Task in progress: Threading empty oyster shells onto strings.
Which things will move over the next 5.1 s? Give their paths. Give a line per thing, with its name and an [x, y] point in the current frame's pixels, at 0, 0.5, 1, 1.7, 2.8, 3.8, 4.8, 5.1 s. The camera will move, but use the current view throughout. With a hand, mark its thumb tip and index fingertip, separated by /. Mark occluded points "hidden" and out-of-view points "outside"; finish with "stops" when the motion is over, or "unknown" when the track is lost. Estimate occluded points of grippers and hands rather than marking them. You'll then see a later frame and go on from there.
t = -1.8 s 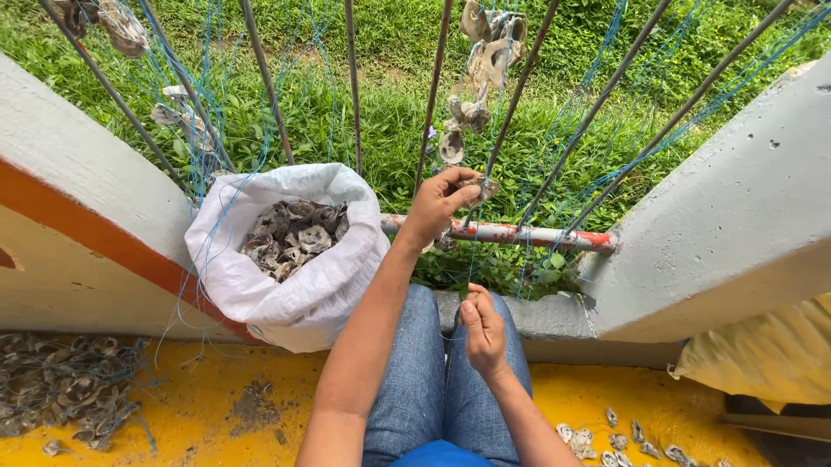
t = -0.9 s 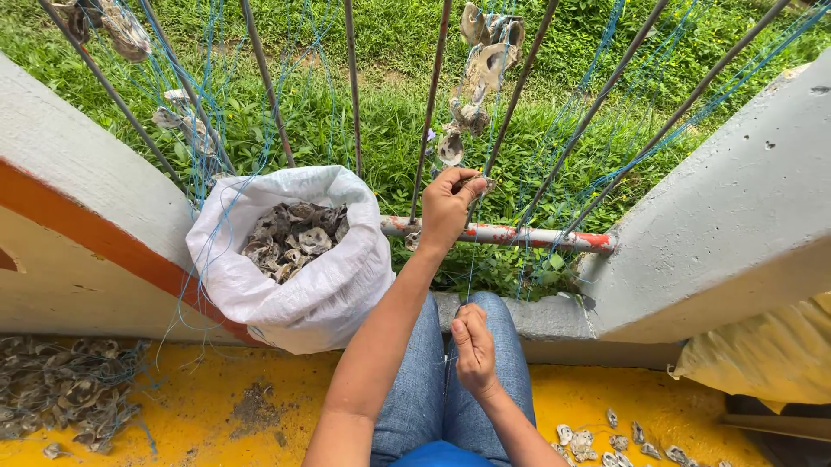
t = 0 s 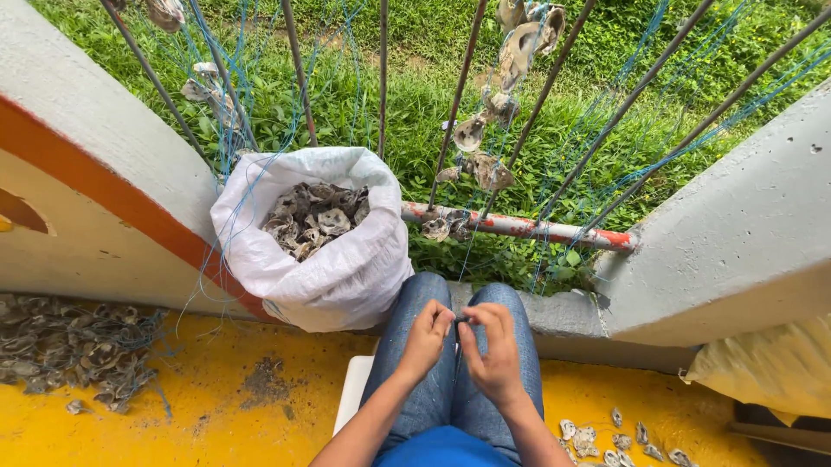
blue string: [467, 254] [485, 259] [506, 256] [500, 251] [493, 258] [550, 237] [522, 231] [503, 249]
small oyster shell: hidden hidden hidden hidden [335, 206] [440, 288] [467, 304] [469, 309]
left hand: [450, 312]/[449, 322] [450, 363]/[449, 373] [460, 376]/[457, 382] [307, 226]/[302, 223] [320, 191]/[334, 196] [424, 271]/[439, 270] [452, 294]/[474, 284] [478, 311]/[488, 293]
right hand: [462, 327]/[467, 311] [466, 329]/[457, 327] [491, 332]/[481, 324] [484, 332]/[477, 328] [475, 345]/[471, 340] [541, 294]/[539, 286] [506, 296]/[500, 287] [476, 320]/[490, 289]

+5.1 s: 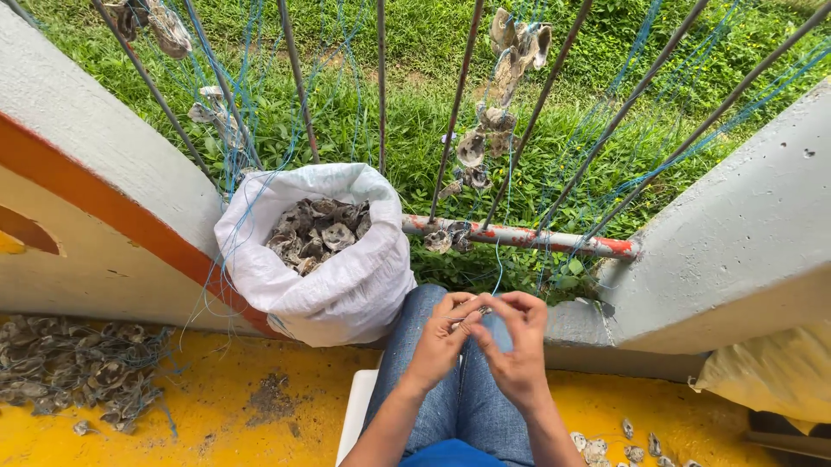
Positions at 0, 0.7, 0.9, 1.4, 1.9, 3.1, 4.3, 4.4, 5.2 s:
blue string: [499, 257] [486, 284] [501, 284] [487, 267] [505, 243] [499, 231] [501, 254] [501, 253] [499, 244]
small oyster shell: [467, 318] [469, 266] [478, 248] [477, 246] [477, 251] [474, 257] [486, 273] [484, 276] [503, 270]
left hand: [477, 319]/[486, 301] [480, 274]/[470, 251] [487, 255]/[482, 240] [483, 249]/[481, 242] [484, 249]/[481, 247] [475, 255]/[480, 249] [489, 261]/[488, 256] [487, 263]/[489, 258] [500, 269]/[493, 258]
right hand: [474, 329]/[487, 297] [549, 332]/[545, 321] [549, 329]/[543, 321] [509, 329]/[511, 310] [535, 268]/[536, 264] [491, 243]/[488, 234] [509, 332]/[503, 319] [500, 337]/[496, 322] [486, 345]/[485, 324]

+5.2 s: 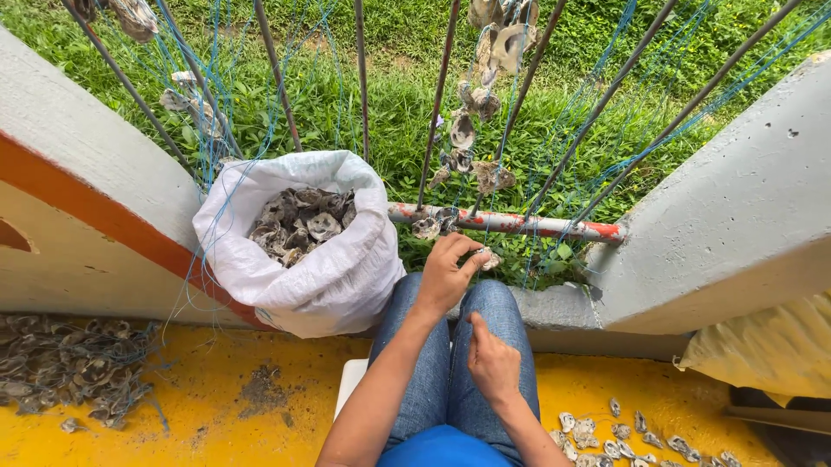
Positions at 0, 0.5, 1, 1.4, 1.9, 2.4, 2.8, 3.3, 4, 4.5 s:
blue string: [486, 233] [478, 237] [470, 268] [473, 261] [458, 265] [471, 268] [467, 264] [469, 258] [502, 213] [502, 205]
small oyster shell: [486, 259] [483, 260] [473, 257] [453, 235] stops
wide gray oyster shell: hidden hidden hidden hidden hidden hidden hidden [306, 200] [443, 232] [437, 250]
left hand: [487, 259]/[479, 248] [481, 250]/[476, 245] [474, 244]/[471, 239] [474, 303]/[467, 295] [382, 240]/[382, 232] [310, 221]/[312, 217] [314, 224]/[309, 214] [313, 201]/[302, 193] [403, 229]/[432, 211] [408, 232]/[439, 220]
right hand: [475, 335]/[473, 314] [472, 332]/[470, 315] [470, 330]/[467, 318] [473, 321]/[471, 320] [466, 332]/[461, 331] [466, 331]/[463, 329] [467, 330]/[465, 330] [470, 329]/[467, 328] [526, 264]/[525, 259] [528, 244]/[531, 240]

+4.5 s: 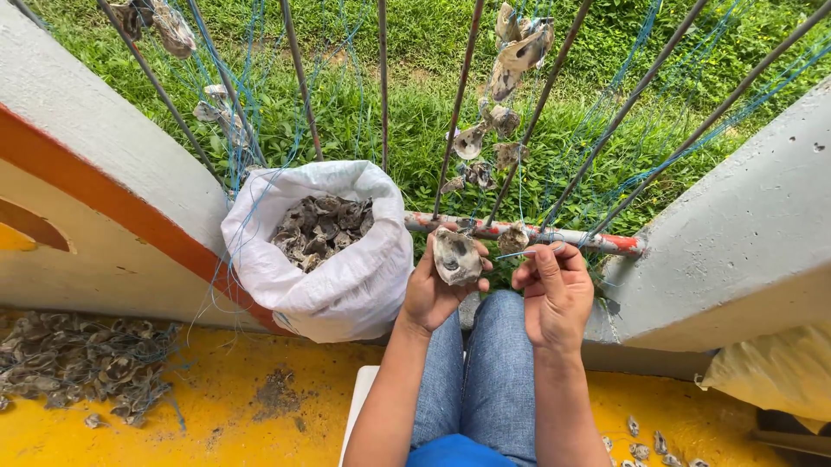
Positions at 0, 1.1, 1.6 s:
wide gray oyster shell: [456, 257] [479, 258] [508, 260]
left hand: [428, 239]/[458, 227] [498, 271]/[473, 247] [497, 273]/[496, 256]
right hand: [547, 253]/[551, 249] [522, 268]/[537, 271] [523, 268]/[535, 271]

